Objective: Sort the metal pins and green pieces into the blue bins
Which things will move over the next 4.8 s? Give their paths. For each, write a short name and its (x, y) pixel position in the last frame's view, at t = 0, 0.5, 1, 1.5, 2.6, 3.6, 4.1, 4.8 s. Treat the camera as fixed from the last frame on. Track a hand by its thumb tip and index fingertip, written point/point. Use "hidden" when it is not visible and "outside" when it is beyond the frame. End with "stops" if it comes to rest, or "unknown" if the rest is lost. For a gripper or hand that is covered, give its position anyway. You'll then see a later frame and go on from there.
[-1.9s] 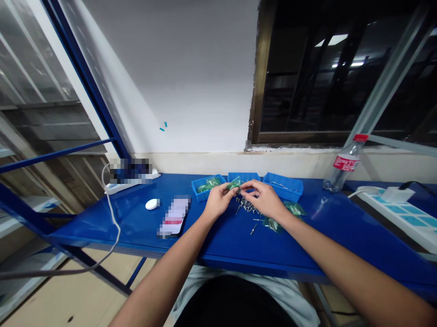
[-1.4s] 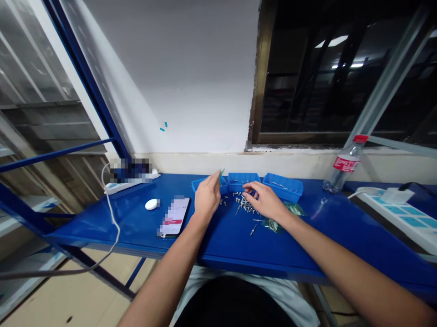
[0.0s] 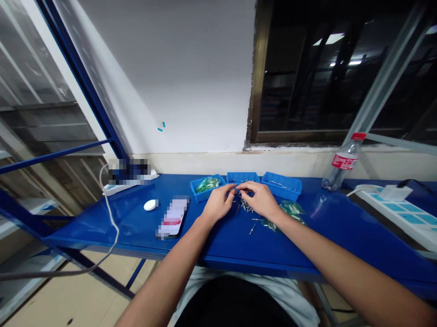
small metal pin: (237, 189) (238, 189) (240, 191) (240, 191) (249, 182) hidden hidden hidden
left hand: (235, 191)/(240, 187) (239, 192)/(241, 192) (237, 195)/(240, 192) (241, 194)/(242, 193) (232, 186)/(232, 181) (239, 196)/(241, 191) (239, 193)/(240, 193) (238, 194)/(238, 189)
right hand: (242, 191)/(236, 190) (242, 192)/(239, 190) (241, 194)/(240, 191) (243, 194)/(237, 192) (252, 182)/(249, 182) (242, 190)/(237, 188) (240, 189)/(240, 186) (240, 193)/(241, 191)

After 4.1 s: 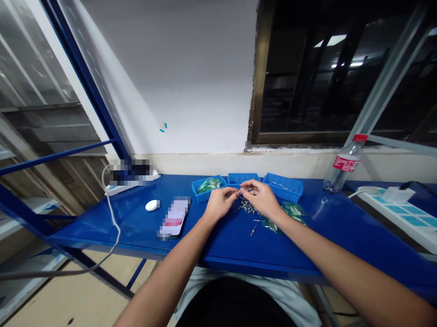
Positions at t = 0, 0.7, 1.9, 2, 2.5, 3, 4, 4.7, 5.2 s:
small metal pin: (240, 191) (240, 191) (241, 192) (241, 191) (247, 183) hidden hidden hidden hidden
left hand: (240, 194)/(242, 194) (239, 195)/(239, 190) (242, 196)/(237, 185) (241, 195)/(236, 183) (232, 188)/(233, 181) (233, 190)/(235, 184) (236, 192)/(239, 191) (241, 194)/(240, 193) (240, 198)/(240, 192)
right hand: (241, 190)/(241, 187) (242, 194)/(242, 192) (242, 195)/(242, 189) (244, 193)/(243, 188) (252, 188)/(246, 187) (242, 200)/(239, 200) (245, 193)/(238, 195) (242, 195)/(238, 192) (240, 193)/(241, 190)

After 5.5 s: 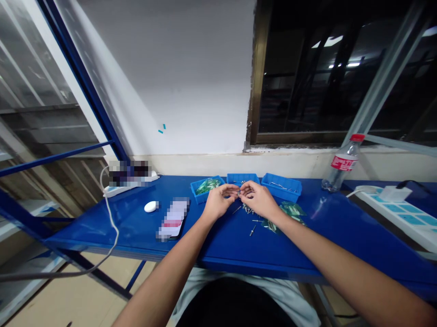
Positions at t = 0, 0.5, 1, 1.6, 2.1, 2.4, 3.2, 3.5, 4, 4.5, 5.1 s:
small metal pin: hidden hidden hidden hidden (241, 197) (241, 191) (239, 192) (238, 194) (238, 192) (239, 193) (241, 187)
left hand: (238, 198)/(239, 189) (240, 194)/(239, 192) (240, 196)/(236, 187) (230, 185)/(230, 183) (230, 186)/(231, 184) (240, 192)/(240, 192) (238, 197)/(239, 194) (235, 197)/(238, 195) (238, 193)/(238, 192) (238, 197)/(238, 194) (235, 190)/(228, 177)
right hand: (241, 196)/(240, 191) (243, 195)/(238, 194) (240, 195)/(241, 191) (249, 190)/(245, 191) (245, 199)/(240, 200) (244, 191)/(242, 188) (240, 194)/(240, 192) (241, 197)/(240, 196) (241, 196)/(239, 193) (238, 195)/(239, 193) (243, 188)/(243, 184)

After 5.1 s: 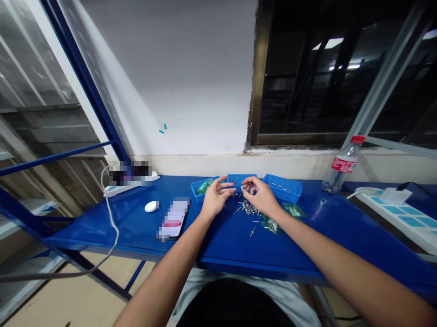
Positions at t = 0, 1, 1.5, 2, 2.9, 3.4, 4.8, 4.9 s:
small metal pin: hidden hidden (235, 198) (237, 192) (237, 192) (240, 190) (243, 185) (247, 181)
left hand: (235, 190)/(228, 178) (216, 177)/(220, 176) (229, 185)/(232, 184) (238, 192)/(241, 194) (239, 196)/(239, 194) (239, 192)/(239, 193) (234, 190)/(233, 185) (230, 186)/(229, 183)
right hand: (244, 189)/(243, 185) (233, 207)/(225, 208) (240, 201)/(234, 202) (242, 194)/(239, 192) (240, 193)/(238, 192) (244, 196)/(238, 194) (245, 187)/(246, 184) (250, 182)/(249, 181)

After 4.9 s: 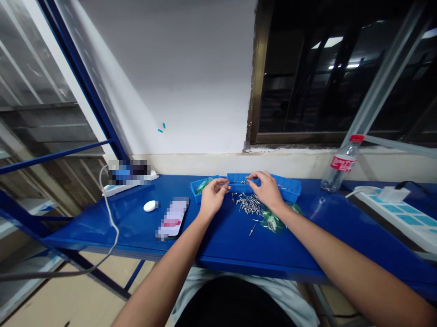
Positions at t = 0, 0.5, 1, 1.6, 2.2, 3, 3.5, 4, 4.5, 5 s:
small green plastic bag: (271, 221) (273, 222) (262, 198) (246, 193) (240, 188) (235, 189) (210, 183) (213, 183) (209, 185) (209, 185)
left hand: (229, 185)/(228, 182) (230, 188)/(232, 186) (240, 193)/(241, 190) (242, 200)/(243, 188) (240, 193)/(236, 185) (240, 194)/(238, 187) (206, 184)/(210, 179) (215, 184)/(215, 176) (231, 191)/(235, 191) (235, 198)/(239, 192)
right hand: (249, 181)/(248, 180) (267, 218)/(265, 207) (264, 199)/(260, 195) (245, 189)/(247, 184) (242, 191)/(242, 188) (242, 190)/(242, 183) (240, 193)/(236, 191) (236, 201)/(230, 201) (236, 204)/(234, 206) (239, 194)/(235, 192)

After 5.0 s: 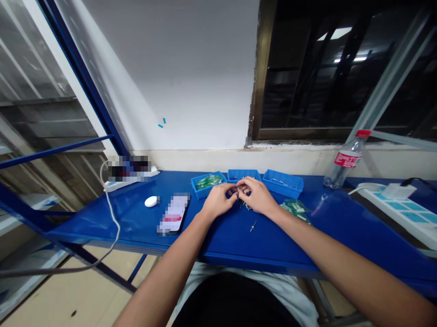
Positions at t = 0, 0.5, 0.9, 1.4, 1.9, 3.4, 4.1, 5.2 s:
small metal pin: (238, 188) (238, 188) (240, 188) (237, 189) (240, 186) (246, 178) hidden hidden
left hand: (237, 194)/(241, 188) (237, 192)/(242, 188) (240, 191)/(241, 195) (237, 192)/(239, 188) (238, 189)/(238, 182) (234, 193)/(237, 189) (232, 198)/(240, 197) (235, 199)/(242, 198)
right hand: (241, 190)/(236, 188) (242, 192)/(236, 186) (242, 191)/(238, 189) (240, 190)/(240, 190) (243, 190)/(238, 185) (252, 180)/(248, 180) (247, 187)/(243, 188) (243, 191)/(240, 190)

